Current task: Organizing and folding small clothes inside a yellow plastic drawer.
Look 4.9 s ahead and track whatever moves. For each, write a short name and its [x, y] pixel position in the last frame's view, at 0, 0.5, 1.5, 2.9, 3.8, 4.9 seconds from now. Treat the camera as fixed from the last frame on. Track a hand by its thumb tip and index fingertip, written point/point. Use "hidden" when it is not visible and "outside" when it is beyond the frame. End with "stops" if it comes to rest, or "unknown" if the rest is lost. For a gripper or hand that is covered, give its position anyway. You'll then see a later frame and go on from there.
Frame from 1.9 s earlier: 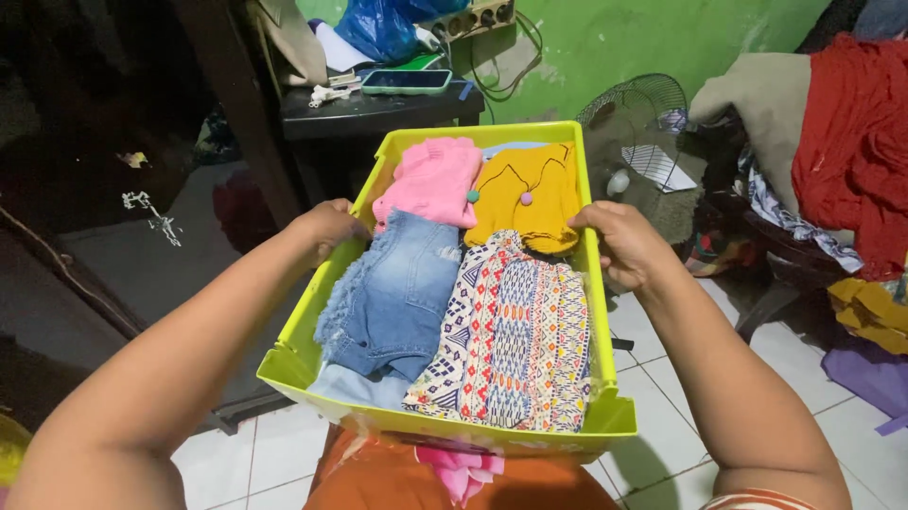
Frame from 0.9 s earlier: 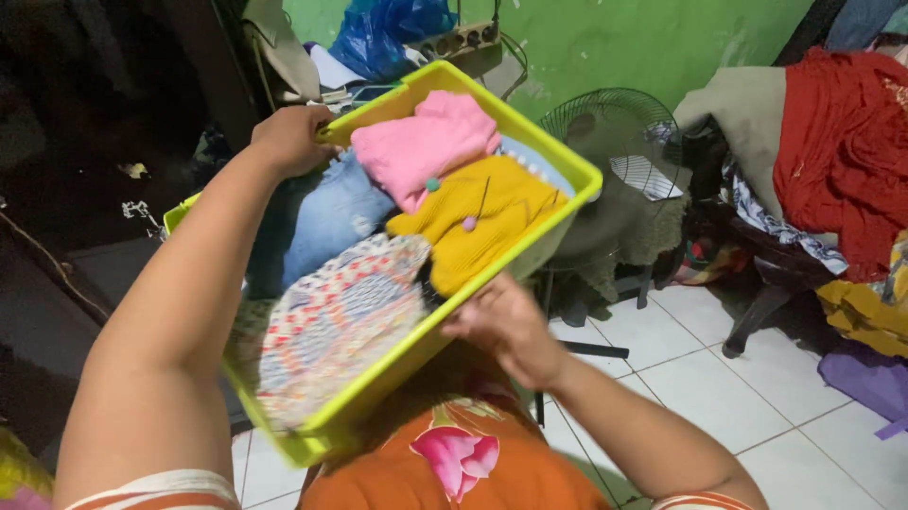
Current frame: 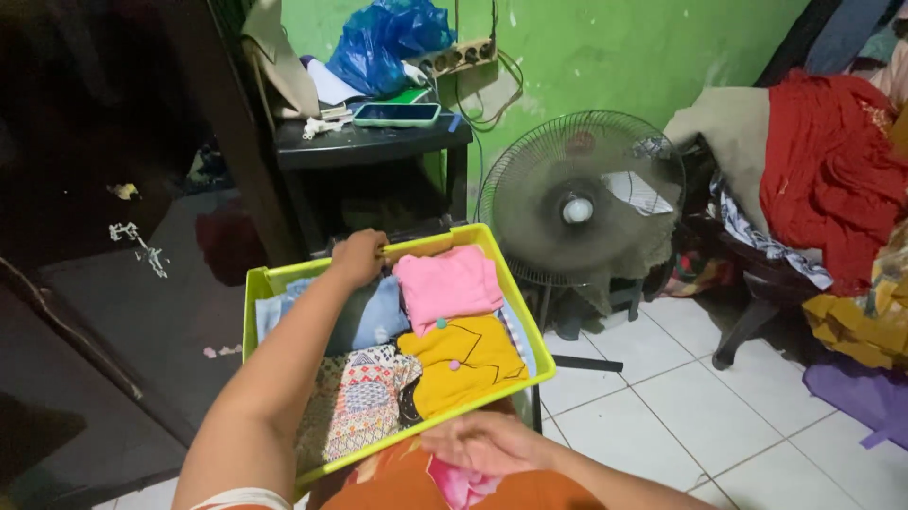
yellow plastic drawer: [394, 351] [377, 316] [354, 258] [341, 221] stops
plain bright pink garment: [448, 286] [448, 286] [429, 269] [379, 242] [325, 228] [347, 329]
pink bunny garment: hidden hidden hidden [391, 199] [391, 199] [418, 212]
left hand: [385, 261]/[381, 247] [381, 274]/[371, 266] [364, 258]/[358, 240] [372, 287]/[375, 272] [286, 242]/[329, 232] [341, 329]/[344, 338]
right hand: [461, 419]/[431, 427] [400, 366]/[387, 336] [380, 298]/[382, 281] [382, 251]/[389, 231] [422, 274]/[417, 273] [395, 296]/[390, 276]

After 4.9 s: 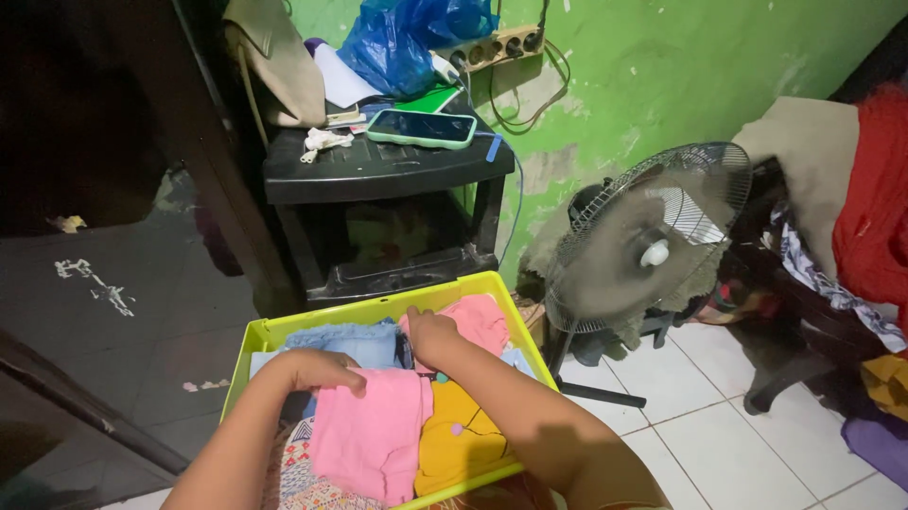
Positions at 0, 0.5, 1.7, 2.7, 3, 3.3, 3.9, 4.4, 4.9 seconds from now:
plain bright pink garment: [369, 429] [349, 426] stops
pink bunny garment: [471, 326] [464, 300] [369, 330] [365, 289] [385, 309] [384, 268] [388, 282] [394, 327] [419, 362]
left hand: [359, 391]/[362, 393] [470, 323]/[459, 282] [336, 305]/[404, 303] [356, 321]/[411, 313] [393, 331]/[411, 316] [399, 336]/[419, 320] [408, 327]/[415, 307] [390, 338]/[421, 344] [421, 368]/[438, 377]
right hand: [420, 341]/[415, 316] [408, 315]/[400, 289] [413, 320]/[425, 271] [465, 243]/[436, 252] [419, 292]/[416, 278] [438, 268]/[442, 248] [417, 290]/[424, 265] [455, 254]/[431, 268] [432, 319]/[413, 321]

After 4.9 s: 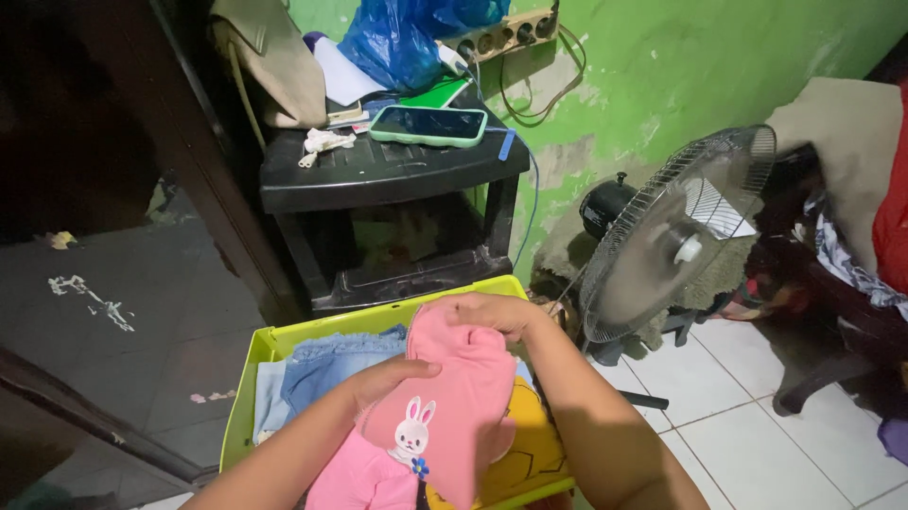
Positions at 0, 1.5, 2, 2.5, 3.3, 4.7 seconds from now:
plain bright pink garment: [362, 479] [372, 465] [387, 471] [291, 495] [275, 505] [298, 487]
pink bunny garment: [447, 397] [451, 283] [452, 285] [453, 287] [451, 285] [429, 299]
left hand: [436, 370]/[453, 378] [415, 440]/[412, 382] [390, 453]/[374, 418] [271, 477]/[287, 426] [270, 495]/[268, 427] [353, 266]/[417, 274]
right hand: [446, 319]/[426, 321] [484, 258]/[492, 220] [481, 263]/[489, 225] [484, 264]/[490, 228] [481, 264]/[487, 224] [476, 260]/[465, 232]

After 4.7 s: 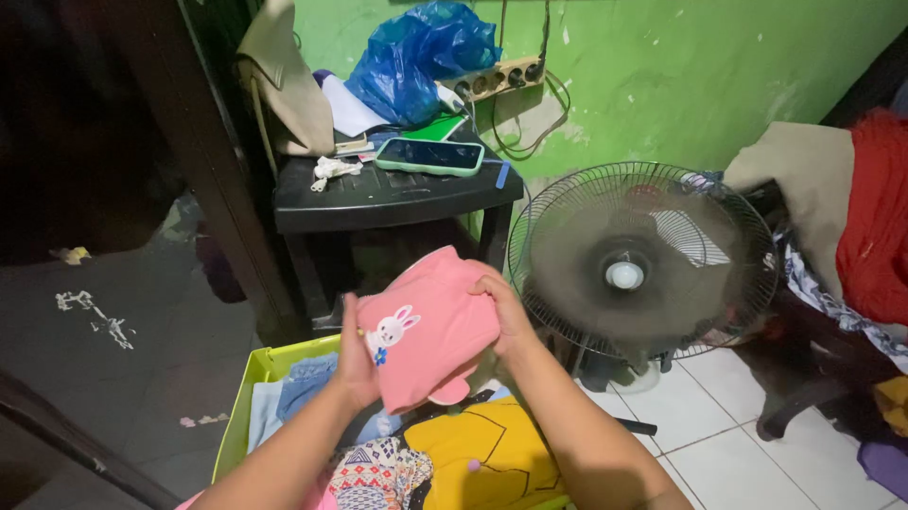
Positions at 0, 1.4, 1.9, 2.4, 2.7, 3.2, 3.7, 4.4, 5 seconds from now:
pink bunny garment: [428, 327] [354, 432] [383, 453] [383, 451] [365, 447] [347, 425] [351, 426] [371, 414] [408, 402]
cream garment with yellow print: [482, 380] [482, 380] [440, 366] [440, 376] [452, 361] [469, 330] [456, 377] [471, 384] [471, 386]
left hand: [355, 293]/[416, 303] [329, 395]/[364, 362] [386, 417]/[410, 411] [388, 420]/[410, 412] [351, 414]/[397, 378] [311, 392]/[364, 363] [326, 394]/[375, 361] [356, 370]/[390, 335] [397, 361]/[416, 323]
right hand: [474, 289]/[463, 263] [456, 348]/[461, 348] [451, 402]/[443, 362] [461, 406]/[440, 376] [480, 371]/[465, 338] [492, 329]/[497, 294] [472, 376]/[451, 349] [431, 369]/[423, 359] [422, 369]/[410, 325]

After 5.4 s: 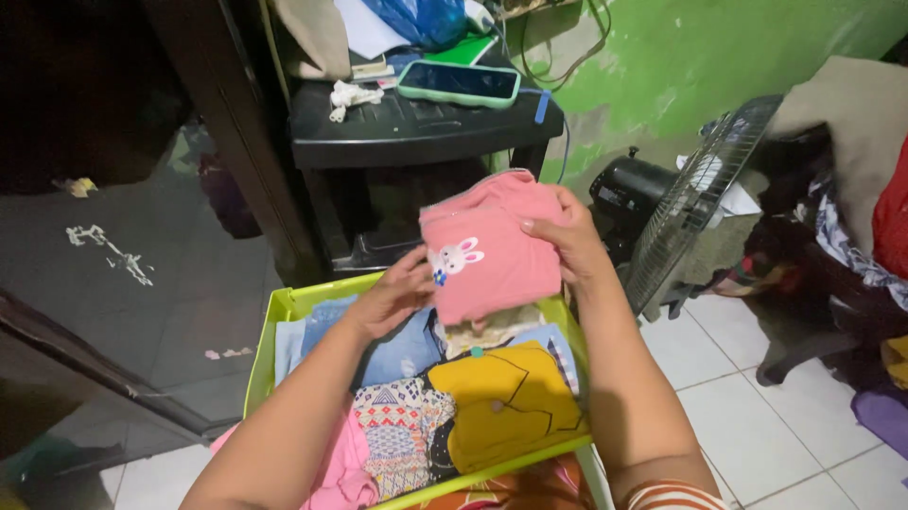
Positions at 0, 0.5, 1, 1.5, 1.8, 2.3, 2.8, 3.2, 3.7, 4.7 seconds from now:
pink bunny garment: [492, 248] [492, 308] [499, 308] [492, 321] [485, 317] [501, 314] [484, 312] [485, 322] stops
blue denim shorts: [380, 347] [380, 347] [380, 347] [380, 347] [380, 347] [380, 347] [371, 331] [392, 335] [386, 325] [441, 267]
left hand: [423, 280]/[438, 248] [463, 318]/[444, 285] [469, 312]/[445, 267] [480, 333]/[467, 290] [463, 338]/[464, 301] [461, 346]/[460, 306] [401, 381]/[408, 306] [388, 370]/[402, 316] [363, 338]/[368, 301] [401, 274]/[383, 219]
right hand: [526, 224]/[532, 191] [512, 306]/[512, 254] [503, 316]/[510, 267] [498, 325]/[496, 283] [499, 325]/[494, 287] [485, 343]/[480, 306] [466, 340]/[474, 303] [463, 338]/[463, 300] [416, 323]/[409, 308] [453, 269]/[449, 243]

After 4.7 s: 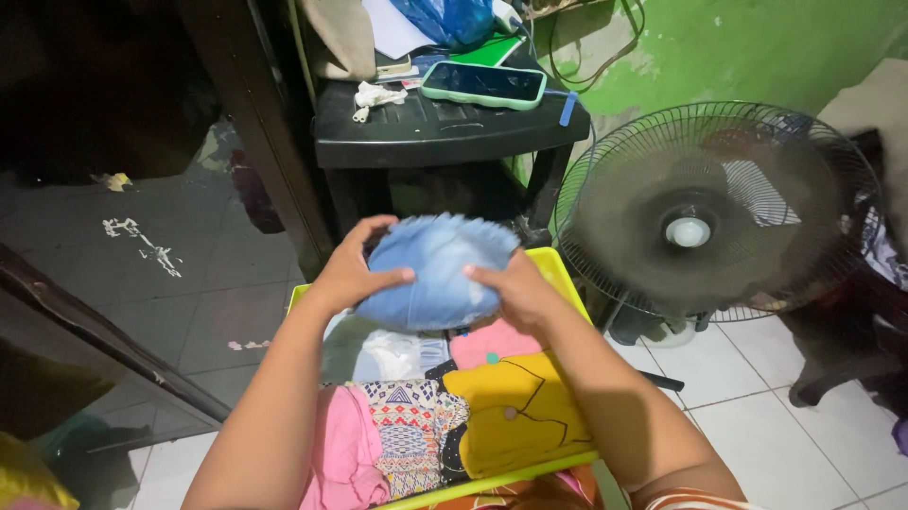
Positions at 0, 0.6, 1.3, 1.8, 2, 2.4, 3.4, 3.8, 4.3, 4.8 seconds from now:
blue denim shorts: [433, 272] [443, 275] [438, 298] [452, 294] [444, 281] [412, 304] [398, 352] [362, 345] stops
mustard yellow garment: [518, 414] [518, 414] [518, 414] [518, 414] [518, 414] [518, 414] [518, 414] [513, 437] stops
left hand: [411, 278]/[397, 222] [400, 240]/[436, 250] [412, 250]/[441, 262] [428, 302]/[424, 241] [419, 282]/[424, 245] [412, 267]/[390, 201] [416, 372]/[409, 339] [467, 324]/[461, 347] [466, 342]/[466, 335] [470, 349]/[467, 331]
right hand: [463, 275]/[460, 248] [483, 278]/[471, 247] [468, 279]/[461, 238] [478, 264]/[476, 256] [468, 252]/[463, 247] [440, 296]/[429, 275] [464, 398]/[470, 362] [477, 424]/[474, 383] [487, 434]/[467, 383] [497, 441]/[460, 400]

